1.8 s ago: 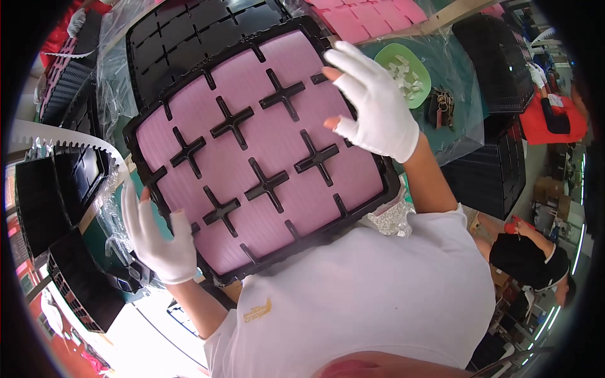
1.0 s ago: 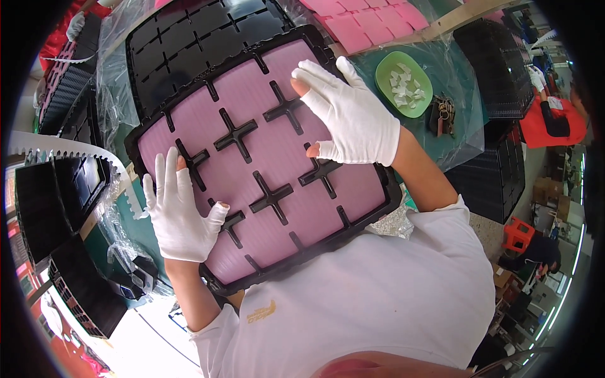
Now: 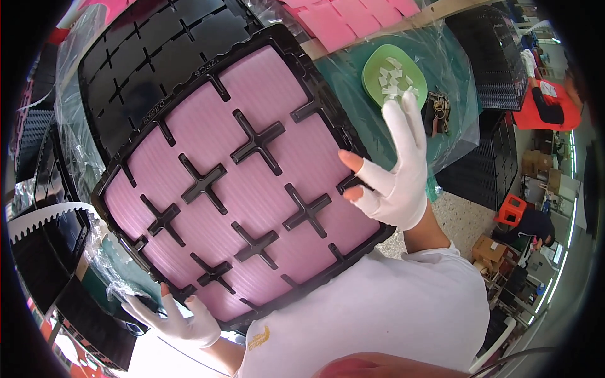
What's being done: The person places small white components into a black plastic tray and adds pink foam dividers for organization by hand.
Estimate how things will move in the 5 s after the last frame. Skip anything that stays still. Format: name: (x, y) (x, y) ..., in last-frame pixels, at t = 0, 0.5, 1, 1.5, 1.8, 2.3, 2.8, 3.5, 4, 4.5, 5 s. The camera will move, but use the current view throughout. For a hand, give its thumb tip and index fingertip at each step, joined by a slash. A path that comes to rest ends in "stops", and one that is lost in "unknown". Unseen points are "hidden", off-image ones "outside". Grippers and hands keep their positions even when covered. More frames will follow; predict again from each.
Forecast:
left hand: (185, 294)/(171, 289) (174, 276)/(163, 276) (172, 271)/(166, 273) (165, 273)/(162, 272) (160, 272)/(161, 273) (164, 275)/(136, 261) (164, 262)/(140, 258) (111, 194)/(90, 162) (115, 174)/(110, 152) (150, 218)/(111, 183) (197, 229)/(135, 186)
right hand: (346, 188)/(358, 157) (354, 152)/(361, 138) (355, 142)/(360, 137) (346, 145)/(349, 141) (344, 147)/(348, 144) (352, 151)/(348, 101) (338, 155)/(339, 111) (277, 55)/(260, 32) (254, 44)/(258, 38) (270, 115)/(246, 72) (287, 161)/(259, 80)

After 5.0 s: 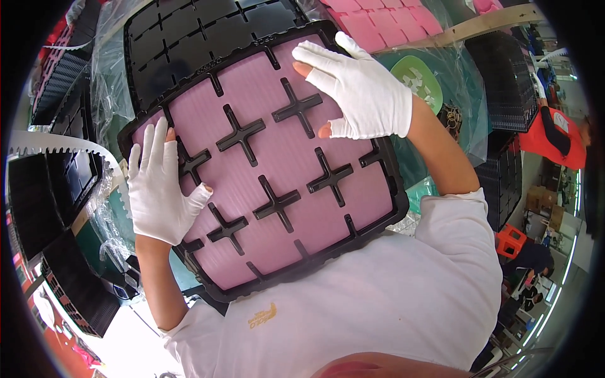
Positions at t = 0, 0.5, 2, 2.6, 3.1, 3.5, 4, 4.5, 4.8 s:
pink foam sheet with cross slots: (259, 169) (259, 169) (284, 166) (261, 159) (261, 164) (263, 161) (265, 160) (257, 160) (259, 161)
left hand: (220, 183)/(169, 131) (267, 107)/(270, 61) (311, 251)/(296, 220) (270, 286)/(222, 250) (175, 213)/(148, 203) (190, 216)/(170, 218) (194, 211)/(172, 213) (168, 206)/(169, 213) (175, 209)/(174, 219)
right hand: (319, 133)/(307, 61) (406, 149)/(410, 139) (398, 174)/(396, 145) (348, 88)/(337, 87) (358, 91)/(347, 84) (374, 110)/(366, 96) (372, 110)/(367, 95) (362, 107)/(370, 102) (359, 115)/(372, 110)

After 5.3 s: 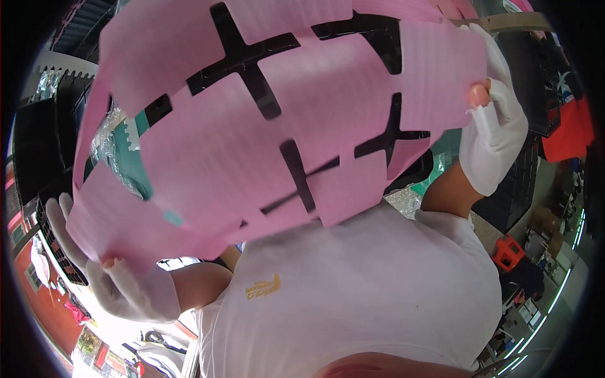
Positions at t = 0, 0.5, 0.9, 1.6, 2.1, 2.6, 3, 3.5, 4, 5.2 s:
pink foam sheet with cross slots: (278, 128) (277, 92) stops
left hand: (100, 243)/(116, 221) (173, 145)/(173, 153) (182, 148)/(177, 156) (176, 151)/(177, 158) (176, 149)/(178, 155) (175, 143)/(173, 151) (277, 230)/(241, 198) (286, 236)/(281, 189) (294, 239)/(299, 182) (294, 240)/(323, 190)
right hand: (466, 78)/(463, 72) (392, 66)/(404, 64) (393, 73)/(405, 71) (393, 71)/(404, 70) (393, 70)/(405, 69) (398, 65)/(407, 65) (375, 204)/(368, 156) (366, 224)/(332, 179) (395, 234)/(356, 169) (417, 227)/(389, 149)

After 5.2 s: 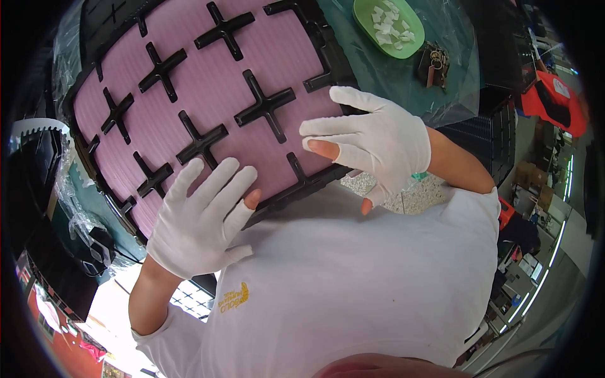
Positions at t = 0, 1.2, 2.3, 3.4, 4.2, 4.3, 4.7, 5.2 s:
left hand: (240, 251)/(252, 197) (216, 67)/outside (122, 137)/(93, 91) (194, 263)/(154, 206) (139, 166)/(91, 104) (136, 173)/(89, 109) (205, 257)/(168, 218) (199, 263)/(179, 258)
right hand: (370, 221)/(313, 139) (271, 56)/outside (269, 32)/outside (371, 187)/(314, 88) (280, 41)/outside (286, 39)/outside (349, 189)/(318, 133) (368, 167)/(368, 162)

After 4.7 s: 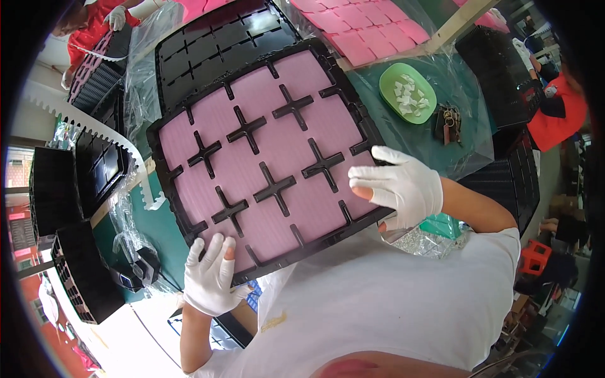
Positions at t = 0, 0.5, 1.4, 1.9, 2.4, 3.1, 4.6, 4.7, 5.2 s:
black plastic tray: (260, 159) (264, 158) (197, 9) (216, 34) (228, 50) (228, 53) (211, 50) stops
black tray with pink foam lining: hidden hidden hidden hidden hidden hidden (85, 150) (83, 154) (66, 169)
left hand: (255, 288)/(235, 242) (249, 291)/(236, 278) (102, 61)/(105, 57) (141, 62)/(145, 63) (166, 84)/(162, 87) (171, 81)/(167, 83) (95, 194)/(100, 186) (95, 187)/(99, 173) (80, 199)/(81, 183)
right hand: (386, 231)/(362, 185) (400, 213)/(400, 207) outside (291, 2)/outside (302, 30)/(310, 34) (305, 37)/(311, 39) (312, 23)/(312, 20) (314, 24)/(313, 21) (383, 5)/(373, 2)

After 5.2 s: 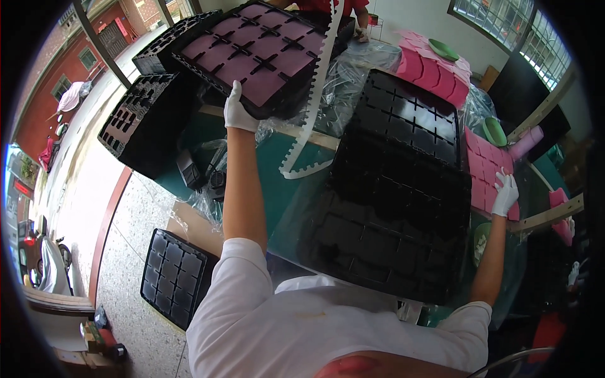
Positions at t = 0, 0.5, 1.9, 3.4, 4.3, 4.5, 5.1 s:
black tray with pink foam lining: (253, 52) (176, 77) (251, 170) (410, 179) (421, 184) stops
left hand: (238, 81)/(247, 74) (174, 128)/(186, 109) (200, 249)/(206, 230) (388, 97)/(380, 90) (418, 259)/(441, 225) (414, 262)/(437, 232) (427, 198)/(437, 160)
right hand: (511, 175)/(507, 168) (551, 227)/(547, 214) (485, 305)/(478, 273) (464, 249)/(463, 246) (474, 262)/(476, 255) (474, 256)/(475, 249) (453, 194)/(459, 173)

